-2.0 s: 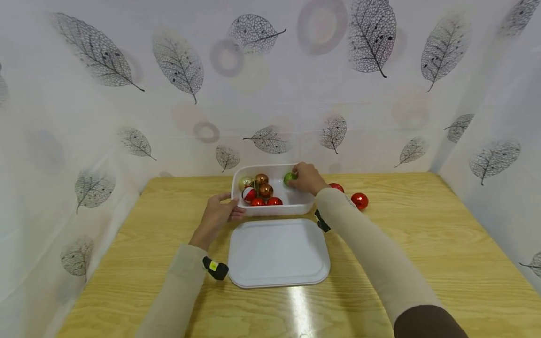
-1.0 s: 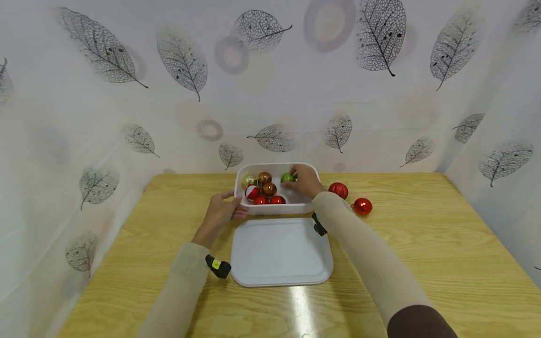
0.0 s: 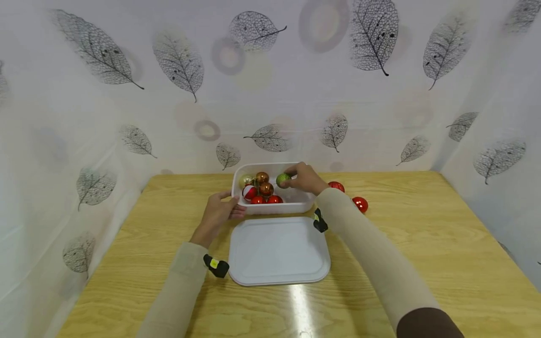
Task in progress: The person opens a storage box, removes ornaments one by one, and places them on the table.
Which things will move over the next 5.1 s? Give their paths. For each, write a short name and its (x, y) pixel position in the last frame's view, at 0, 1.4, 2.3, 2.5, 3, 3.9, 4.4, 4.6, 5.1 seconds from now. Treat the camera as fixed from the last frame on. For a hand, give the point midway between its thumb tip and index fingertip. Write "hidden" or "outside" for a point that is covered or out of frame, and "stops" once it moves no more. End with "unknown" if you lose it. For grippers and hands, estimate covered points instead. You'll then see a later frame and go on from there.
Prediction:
green glitter ornament: (283, 180) (332, 167) (370, 186) (372, 191) (374, 196) stops
right hand: (281, 182) (330, 167) (370, 184) (372, 188) (374, 191) (378, 179) (342, 169) (326, 169) (299, 177)

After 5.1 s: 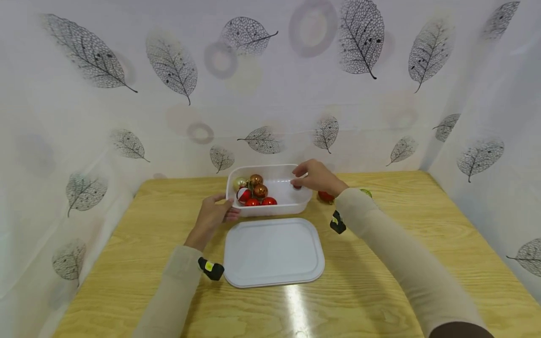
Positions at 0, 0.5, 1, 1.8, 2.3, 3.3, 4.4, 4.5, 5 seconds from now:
small dark red ornament: (297, 185) hidden hidden hidden (285, 186) (281, 189) (285, 181) (288, 179) (311, 175)
right hand: (293, 178) (288, 180) (292, 183) (288, 182) (286, 184) (279, 190) (283, 183) (286, 181) (309, 176)

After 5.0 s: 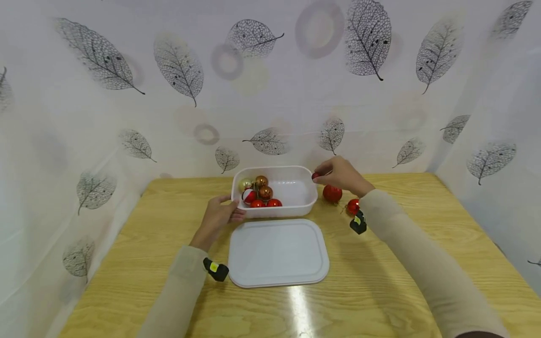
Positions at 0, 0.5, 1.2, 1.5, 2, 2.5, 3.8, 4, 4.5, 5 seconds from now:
small dark red ornament: (315, 177) (351, 177) (386, 196) (385, 204) (383, 209) stops
right hand: (314, 177) (350, 179) (384, 197) (385, 204) (382, 209) (383, 208) (356, 175) (344, 174) (312, 177) (290, 189)

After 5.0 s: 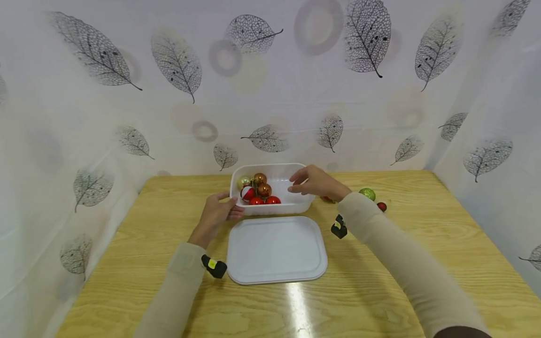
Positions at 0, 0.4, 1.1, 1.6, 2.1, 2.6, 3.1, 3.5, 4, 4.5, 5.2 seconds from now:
shiny red ornament: (273, 202) (273, 202) (273, 201) (272, 201) (275, 198) (284, 192) (304, 183) (323, 183) (335, 195) (335, 209) (333, 214)
right hand: (289, 186) (278, 195) (272, 202) (271, 203) (273, 199) (282, 190) (302, 181) (322, 181) (334, 193) (333, 207) (331, 211)

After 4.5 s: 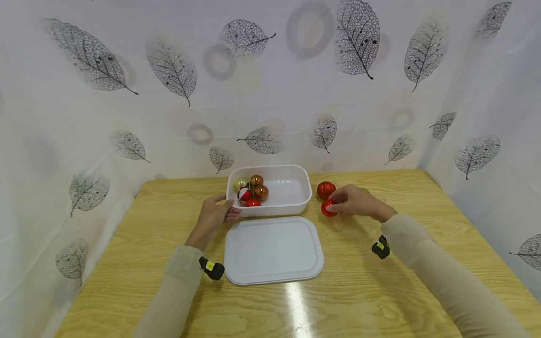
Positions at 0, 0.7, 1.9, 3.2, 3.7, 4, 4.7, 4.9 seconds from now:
right hand: (328, 206) (326, 211) (321, 187) (264, 198) (255, 204) (252, 206) stops

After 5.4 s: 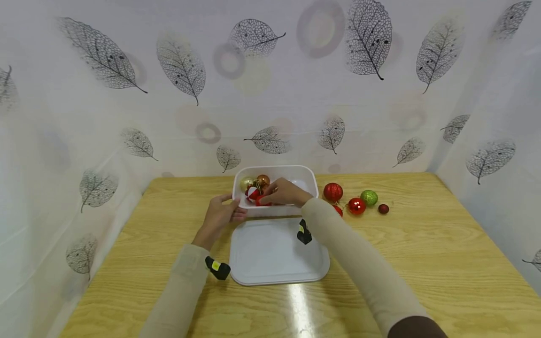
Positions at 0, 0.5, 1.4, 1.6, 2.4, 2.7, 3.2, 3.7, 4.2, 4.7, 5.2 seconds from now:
shiny red ornament: (263, 201) (276, 194) (304, 181) (315, 181) (355, 190) (360, 202) (361, 219) (361, 227) (361, 227) (354, 240) (354, 240)
right hand: (261, 200) (274, 191) (303, 179) (315, 179) (356, 186) (362, 197) (361, 215) (360, 224) (362, 220) (362, 206) (334, 191)

